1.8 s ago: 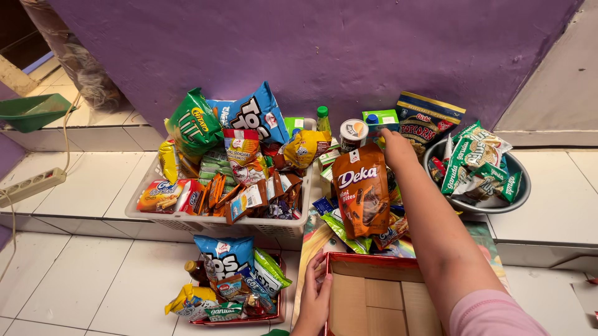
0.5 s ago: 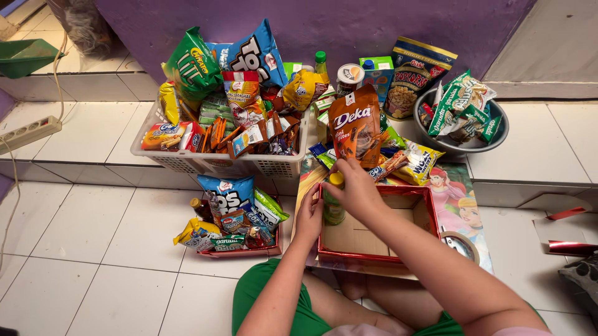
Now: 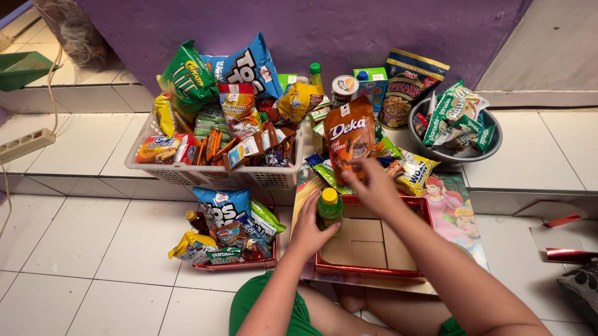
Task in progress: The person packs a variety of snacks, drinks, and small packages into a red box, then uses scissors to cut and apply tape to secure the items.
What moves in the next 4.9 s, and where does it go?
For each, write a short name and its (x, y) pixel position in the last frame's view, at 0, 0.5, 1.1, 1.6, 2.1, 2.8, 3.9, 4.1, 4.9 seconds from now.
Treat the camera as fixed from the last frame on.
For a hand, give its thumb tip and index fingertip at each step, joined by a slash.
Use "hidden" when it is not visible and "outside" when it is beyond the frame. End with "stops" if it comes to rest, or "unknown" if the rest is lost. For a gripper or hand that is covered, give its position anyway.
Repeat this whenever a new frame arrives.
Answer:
blue Tos Tos chip bag: (243, 71) (243, 71) (243, 71) (241, 66) (291, 16) (432, 153) (293, 112) stops
navy Oishi popcorn pouch: (408, 88) (408, 88) (408, 88) (408, 88) (408, 88) (408, 88) (403, 83) (406, 86) (450, 131)
left hand: (340, 225)/(323, 193) (334, 222)/(317, 184) (340, 221)/(320, 190) (338, 220)/(320, 189) (339, 219)/(320, 191) (336, 221)/(316, 191) (322, 193)/(321, 167) (294, 175)/(305, 162) (301, 153)/(312, 143)
right hand: (344, 173)/(349, 164) (354, 152)/(369, 132) (268, 75)/(275, 60) (271, 84)/(276, 80) (342, 5)/outside (484, 116)/(482, 105) (415, 70)/(426, 51) (420, 80)/(447, 72) (508, 113)/(512, 112)

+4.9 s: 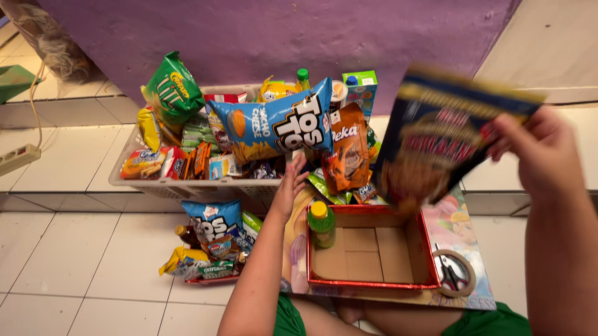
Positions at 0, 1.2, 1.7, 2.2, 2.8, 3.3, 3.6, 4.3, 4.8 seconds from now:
navy Oishi popcorn pouch: (441, 142) (374, 210) (370, 213) (370, 213) (370, 213) (383, 220) (375, 202) stops
yellow Kacang Atom packet: (406, 177) (406, 177) (406, 177) (407, 174) (473, 197) (463, 250) (420, 274) (376, 246) (371, 249)
green and white TicTic packet: hidden hidden (428, 159) (428, 159) (428, 159) (428, 159) (428, 159) (376, 127) (481, 133)
left hand: (288, 167)/(300, 154) (330, 228)/(315, 201) (338, 227)/(312, 197) (339, 231)/(300, 202) (347, 220)/(319, 195) (368, 218)/(348, 184) (396, 275)/(385, 232) (354, 253)/(355, 231) (352, 252)/(357, 220)
right hand: (500, 122)/(504, 120) (398, 215)/(403, 217) (429, 208)/(428, 200) (398, 188)/(411, 190) (484, 206)/(493, 184) (467, 255)/(473, 230) (435, 284)/(415, 245) (373, 145)/(387, 150) (471, 164)/(484, 147)

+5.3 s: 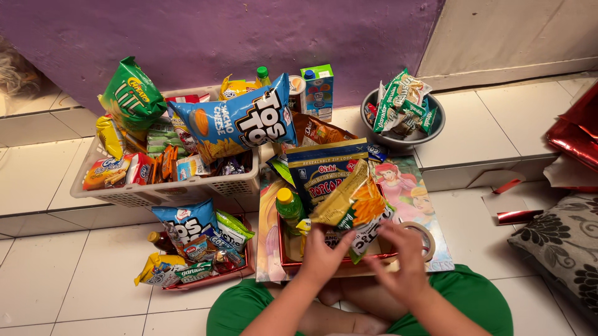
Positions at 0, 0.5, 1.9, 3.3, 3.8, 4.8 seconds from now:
navy Oishi popcorn pouch: (327, 175) (332, 183) (338, 191) (329, 195) (326, 197) (338, 187)
yellow Kacang Atom packet: (305, 229) (305, 229) (305, 229) (304, 236) (314, 240) (320, 239)
green and white TicTic packet: (357, 210) (431, 187) (373, 206) hidden (371, 215) (427, 184)
left hand: (351, 235)/(335, 219) (335, 201)/(323, 172) (337, 198)/(324, 152) (296, 244)/(289, 228) (315, 247)/(304, 221) (338, 191)/(330, 149)
right hand: (366, 256)/(380, 231) (440, 206)/(458, 177) (378, 213)/(375, 181) (330, 202)/(336, 168) (344, 185)/(335, 173) (463, 202)/(461, 171)

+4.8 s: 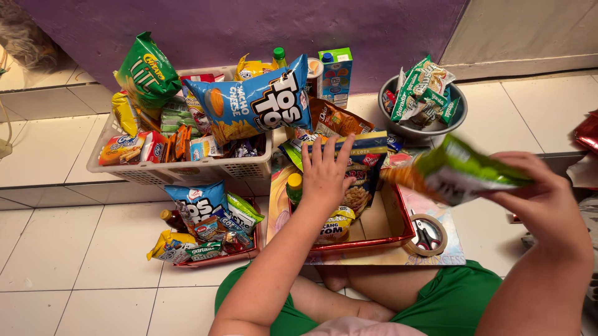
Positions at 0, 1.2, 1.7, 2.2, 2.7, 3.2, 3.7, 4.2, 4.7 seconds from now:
navy Oishi popcorn pouch: (355, 175) (334, 160) (334, 160) (341, 159) (343, 159) (340, 159) (339, 154) stops
yellow Kacang Atom packet: (335, 225) (339, 221) (333, 224) (325, 220) (325, 220) (325, 220) (325, 220) (329, 206) (331, 199)
green and white TicTic packet: (453, 175) (377, 183) (377, 204) (379, 204) (375, 204) (378, 203) (380, 206) stops
left hand: (354, 178)/(350, 135) (341, 228)/(335, 215) (330, 235)/(325, 220) (336, 171)/(320, 123) (318, 156)/(321, 121) (317, 162)/(311, 127) (359, 211)/(353, 185) (356, 226)/(353, 211) (356, 224)/(353, 210)
right hand: (488, 195)/(489, 163) (397, 182)/(393, 160) (396, 207)/(389, 184) (387, 214)/(382, 184) (382, 219)/(376, 175) (389, 213)/(387, 177) (397, 185)/(395, 173) (395, 159)/(391, 143) (390, 150)/(399, 147)

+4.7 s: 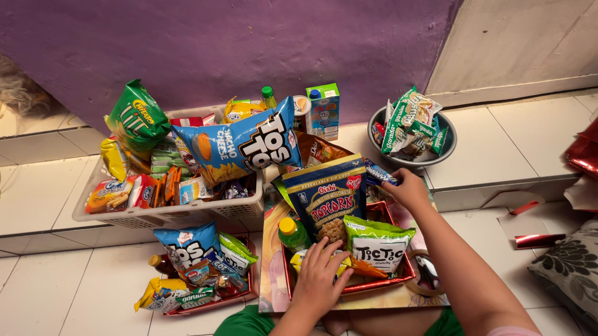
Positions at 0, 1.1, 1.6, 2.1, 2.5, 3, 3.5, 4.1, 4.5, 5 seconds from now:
yellow Kacang Atom packet: (318, 262) (318, 269) (319, 269) (319, 267) (334, 277) stops
blue Goriorio cookie packet: (381, 175) (396, 185) (409, 212) (414, 215) (398, 198) (397, 194) (404, 197) (444, 207) (425, 234) (330, 241)
blue Goriorio cookie packet: (376, 170) (381, 178) (378, 185) (378, 186) (377, 186) hidden hidden hidden (388, 192) (388, 192)
left hand: (351, 270)/(348, 254) (346, 268)/(344, 251) (346, 269)/(345, 253) (345, 269)/(345, 255) (369, 223)/(382, 207) (386, 182)/(393, 180) (388, 194)/(391, 190) (388, 170)/(397, 160) (407, 242)/(404, 210) (335, 248)/(330, 229)
right hand: (383, 184)/(392, 180) (386, 190)/(393, 181) (398, 183)/(391, 187) (399, 185)/(396, 192) (398, 198)/(398, 192) (400, 192)/(399, 191) (392, 208)/(404, 212) (428, 180)/(431, 180) (432, 188)/(433, 186) (383, 262)/(374, 223)

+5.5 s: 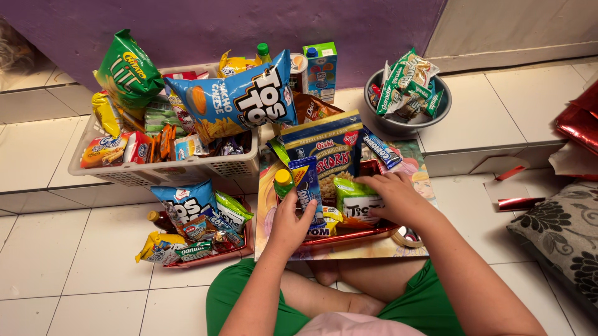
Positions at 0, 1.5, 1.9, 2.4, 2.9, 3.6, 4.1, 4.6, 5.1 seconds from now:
yellow Kacang Atom packet: (322, 223) (321, 218) (315, 212) (297, 211) (295, 216) (295, 216) (310, 220) stops
green and white TicTic packet: (358, 203) (372, 200) (372, 200) (360, 198) (358, 195) (364, 194) (369, 197) stops
blue Goriorio cookie packet: (307, 189) (356, 205) (328, 219) (331, 219) (341, 215) (344, 211) (340, 219) stops
left hand: (313, 203)/(307, 187) (324, 226)/(326, 211) (313, 226)/(320, 208) (324, 216)/(328, 201) (336, 207)/(334, 192) (345, 215)/(346, 182) (338, 229)/(324, 195) (298, 199)/(271, 179) (293, 195)/(269, 174)
right hand: (372, 214)/(359, 181) (361, 221)/(360, 216) (346, 228)/(348, 233) (371, 209)/(366, 174) (364, 203)/(355, 172) (367, 204)/(362, 168) (381, 209)/(380, 168) (355, 170)/(361, 139) (345, 168)/(348, 156)

